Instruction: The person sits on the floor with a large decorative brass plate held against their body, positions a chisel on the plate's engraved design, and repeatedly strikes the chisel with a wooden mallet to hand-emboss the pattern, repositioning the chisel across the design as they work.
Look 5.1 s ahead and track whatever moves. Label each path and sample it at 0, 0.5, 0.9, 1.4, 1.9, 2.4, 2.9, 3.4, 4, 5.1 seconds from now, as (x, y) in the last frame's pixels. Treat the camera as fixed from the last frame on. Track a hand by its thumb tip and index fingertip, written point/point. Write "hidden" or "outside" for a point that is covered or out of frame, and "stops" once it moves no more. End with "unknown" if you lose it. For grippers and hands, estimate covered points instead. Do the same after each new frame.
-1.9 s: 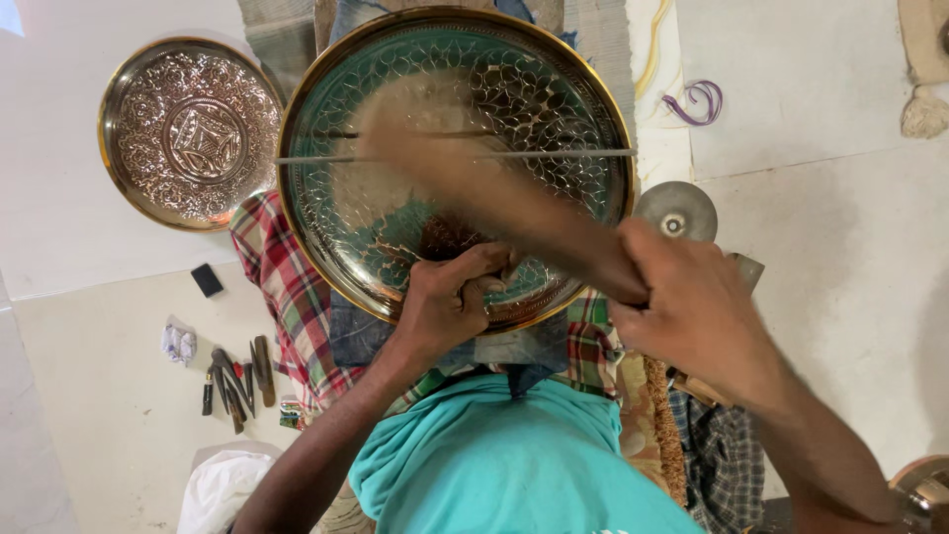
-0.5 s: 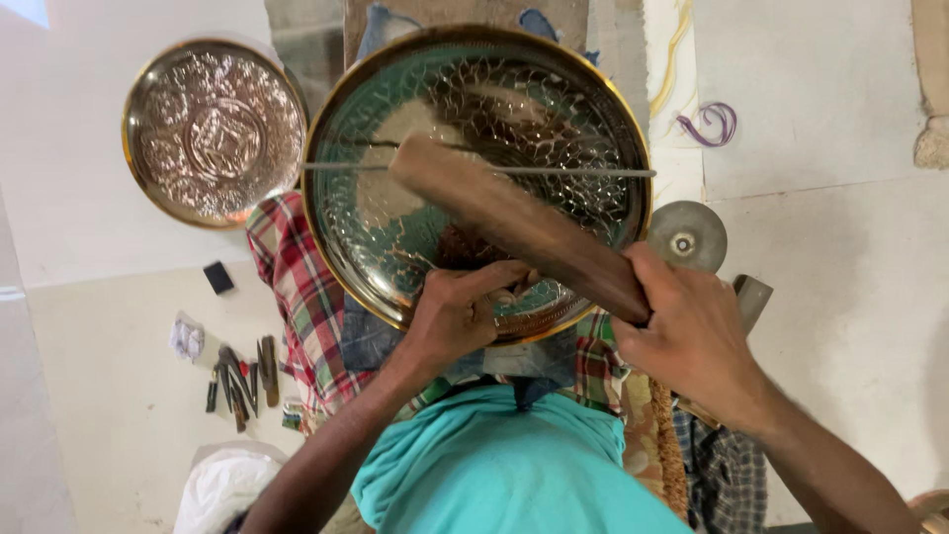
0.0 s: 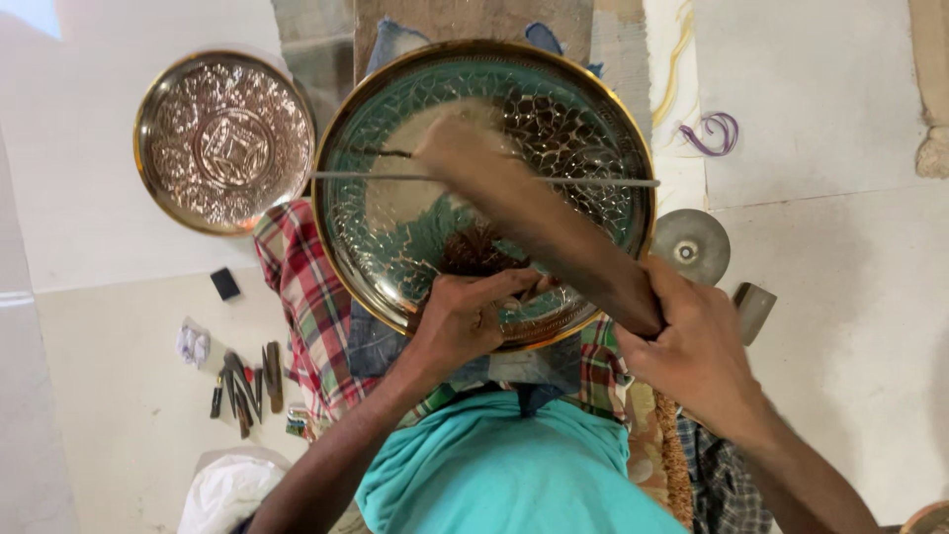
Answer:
wooden mallet: (543, 225) (618, 245) (599, 189) (525, 216) (572, 191) (589, 187) (605, 191) (566, 235) (566, 237) (648, 195)
small metal chisel: (538, 286) (519, 277) (518, 280) (525, 277) (537, 280) (539, 284) (543, 286) (543, 286) (551, 285) (549, 293)
left hand: (491, 309)/(532, 271) (477, 296)/(514, 265) (477, 287)/(519, 266) (484, 290)/(520, 270) (492, 296)/(540, 267) (492, 301)/(536, 268) (497, 303)/(545, 272) (498, 300)/(539, 273) (499, 302)/(543, 268) (505, 306)/(546, 276)
right hand: (623, 327)/(641, 294) (561, 360)/(578, 333) (587, 329)/(620, 303) (613, 322)/(623, 279) (616, 315)/(628, 266) (627, 334)/(640, 296) (636, 333)/(654, 294) (637, 340)/(649, 297) (640, 336)/(651, 288) (626, 334)/(650, 311)

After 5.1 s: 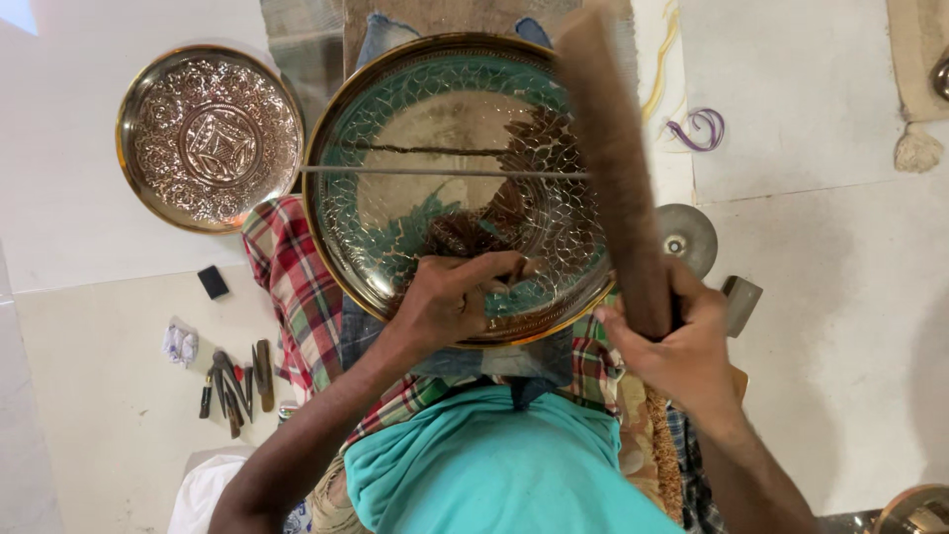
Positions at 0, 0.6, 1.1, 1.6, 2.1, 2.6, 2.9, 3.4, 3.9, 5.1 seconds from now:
wooden mallet: (620, 171) (781, 235) (641, 235) (595, 182) (591, 128) (530, 137) (505, 197) (521, 168) (518, 185) (547, 154)
small metal chisel: (523, 271) (491, 244) (522, 245) (509, 233) (515, 235) (515, 236) (508, 243) (519, 236) (512, 241) (524, 244)
large engraved brass plate: (472, 190) (482, 196) (491, 188) stops
left hand: (480, 286)/(519, 253) (480, 263)/(490, 244) (481, 263)/(517, 232) (476, 262)/(496, 228) (476, 262)/(501, 222) (474, 260)/(504, 225) (476, 261)/(506, 219) (480, 260)/(509, 216) (473, 263)/(504, 219) (472, 272)/(508, 232)
right hand: (600, 311)/(624, 288) (617, 327)/(627, 312) (588, 347)/(617, 312) (573, 315)/(598, 286) (588, 272)/(613, 232) (611, 272)/(627, 224) (605, 285)/(616, 238) (609, 289)/(623, 242) (607, 288)/(618, 246) (601, 284)/(622, 247)

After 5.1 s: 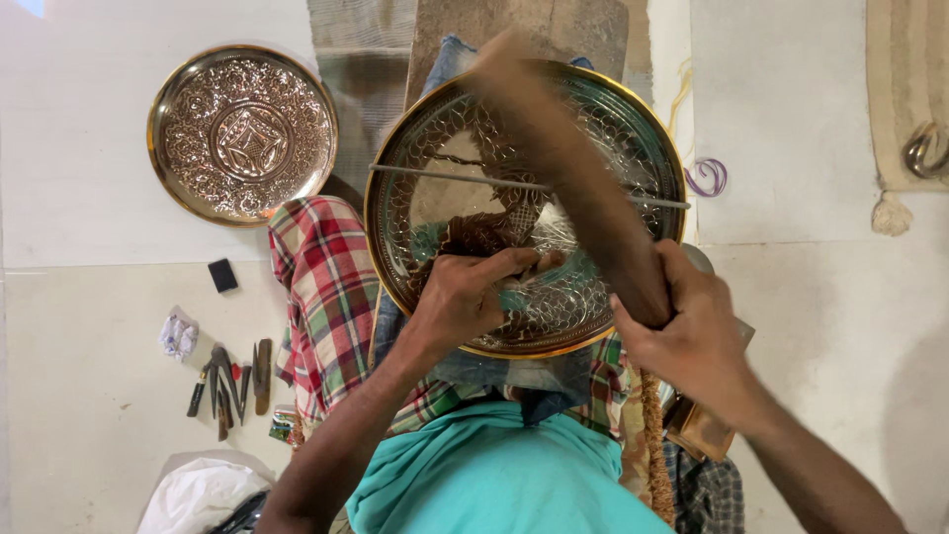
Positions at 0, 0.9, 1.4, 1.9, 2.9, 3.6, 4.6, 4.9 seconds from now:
wooden mallet: (575, 181) (587, 242) (587, 264) (586, 264) (511, 232) (520, 222) (528, 227) (545, 224)
small metal chisel: (544, 264) (548, 268) (546, 276) (547, 280) (513, 279) (521, 274) (523, 268) (525, 261)
left hand: (489, 288)/(531, 252) (495, 291)/(537, 254) (493, 298)/(541, 263) (490, 292)/(542, 263) (477, 286)/(517, 247) (476, 286)/(520, 257) (481, 278)/(523, 250) (487, 269)/(519, 246)
right hand: (618, 308)/(640, 275) (625, 337)/(642, 305) (611, 351)/(627, 329) (615, 360)/(630, 339) (607, 324)/(616, 273) (612, 323)/(621, 273) (611, 319)/(623, 273) (604, 328)/(622, 296)

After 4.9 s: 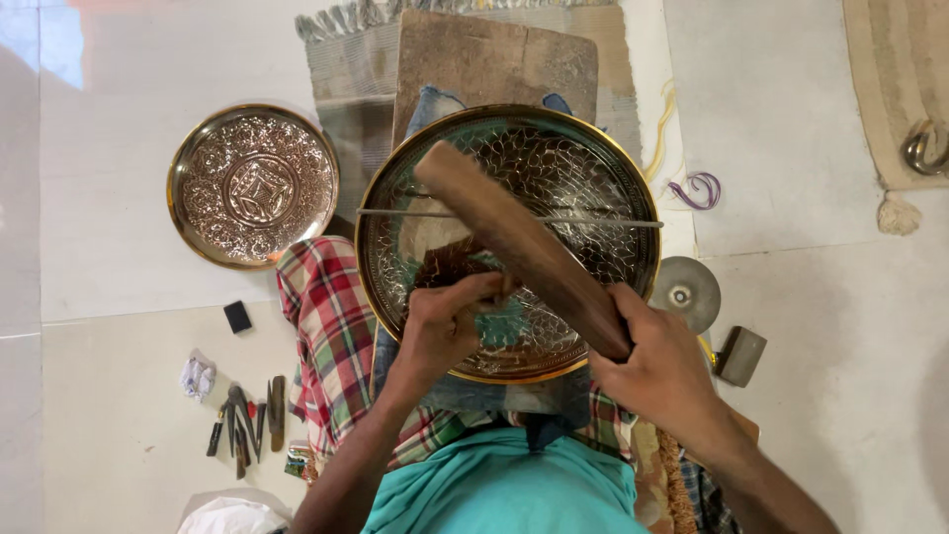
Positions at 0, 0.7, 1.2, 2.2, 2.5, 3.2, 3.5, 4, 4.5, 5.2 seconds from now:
wooden mallet: (525, 249) (511, 256) (506, 208) (502, 272) (493, 268) (547, 208) (796, 171) (720, 156) (684, 256) (639, 298)
small metal chisel: (507, 286) (515, 315) (521, 294) (509, 315) (509, 315) (486, 301) (418, 332) (408, 321) (422, 321) (507, 309)
large engraved brass plate: (507, 243) (507, 243) (507, 243) (507, 243) (507, 243) (507, 243) (502, 242) (513, 232) (519, 228) (522, 230)
left hand: (472, 296)/(500, 272) (493, 318)/(515, 287) (498, 314)/(519, 290) (496, 315)/(513, 291) (492, 313)/(511, 295) (482, 307)/(483, 293) (432, 341)/(406, 320) (421, 337)/(395, 312) (437, 335)/(403, 305) (483, 331)/(507, 299)
right hand: (591, 348)/(607, 315) (604, 350)/(596, 304) (610, 333)/(618, 290) (618, 346)/(620, 291) (620, 345)/(617, 285) (611, 317)/(631, 285) (655, 286)/(684, 275) (657, 279)/(677, 272) (605, 338)/(627, 321) (583, 402)/(602, 382)

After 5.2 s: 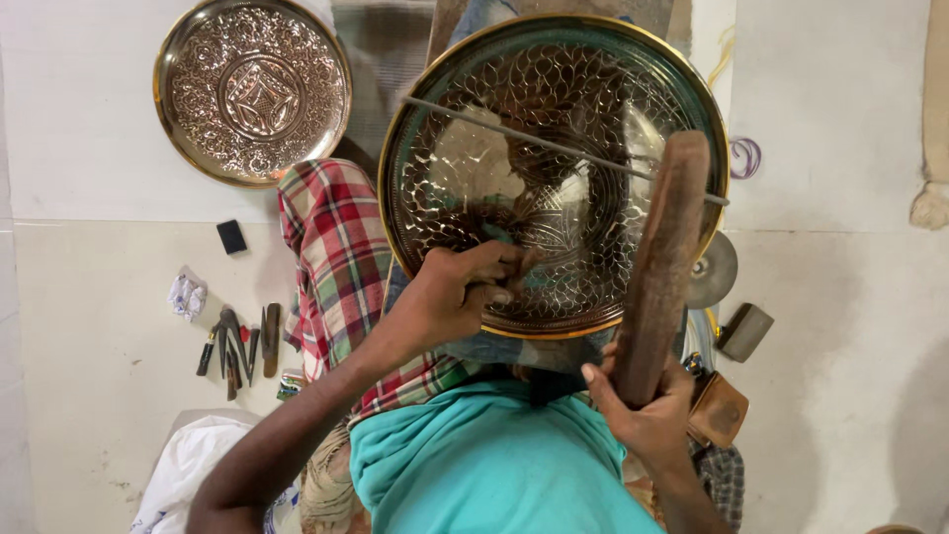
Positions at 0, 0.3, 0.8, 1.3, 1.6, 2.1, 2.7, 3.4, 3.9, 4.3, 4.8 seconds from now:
wooden mallet: (661, 270) (599, 257) (576, 193) (596, 186) (544, 271) (565, 287) (652, 264) (630, 287) (588, 300) (572, 313) (590, 299)
small metal chisel: (523, 267) (523, 281) (526, 282) (529, 285) (515, 299) (519, 302) (534, 297) (525, 298) (511, 281) (525, 302) (524, 302)
left hand: (494, 287)/(526, 257) (491, 289)/(524, 270) (494, 306)/(520, 286) (486, 311)/(533, 278) (485, 310)/(530, 280) (483, 312)/(531, 282) (491, 319)/(535, 287) (467, 317)/(522, 285) (488, 305)/(512, 286) (466, 318)/(528, 290) (467, 323)/(528, 291)
right hand: (586, 368)/(608, 351) (577, 370)/(605, 337) (596, 333)/(610, 299) (617, 335)/(632, 304) (613, 357)/(625, 312) (622, 376)/(637, 333) (613, 374)/(635, 335) (586, 390)/(610, 366) (581, 399)/(606, 362) (566, 410)/(594, 375) (584, 394)/(602, 364)

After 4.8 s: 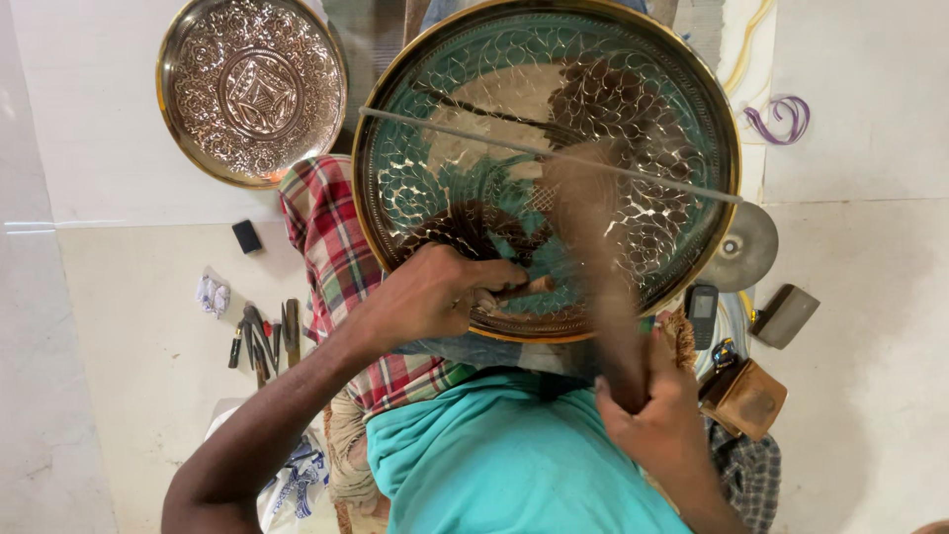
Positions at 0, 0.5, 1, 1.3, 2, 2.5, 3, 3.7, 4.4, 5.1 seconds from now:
wooden mallet: (605, 279) (585, 279) (587, 296) (580, 298) (591, 277) (622, 280) (614, 238) (664, 210) (592, 228) (584, 249)
small metal chisel: (529, 288) (530, 289) (527, 287) (527, 289) (531, 285) (520, 258) (524, 263) (524, 264) (532, 264) (531, 268)
left hand: (471, 311)/(533, 276) (470, 302)/(526, 274) (479, 302)/(528, 274) (471, 306)/(524, 276) (491, 304)/(530, 271) (476, 277)/(528, 246) (462, 274)/(513, 258) (463, 282)/(521, 253) stops
right hand: (598, 378)/(618, 347) (589, 379)/(612, 349) (603, 385)/(626, 355) (602, 393)/(628, 344) (601, 368)/(630, 336) (596, 376)/(622, 352) (596, 351)/(632, 327) (599, 336)/(622, 313) (588, 347)/(615, 316) (599, 353)/(625, 322)

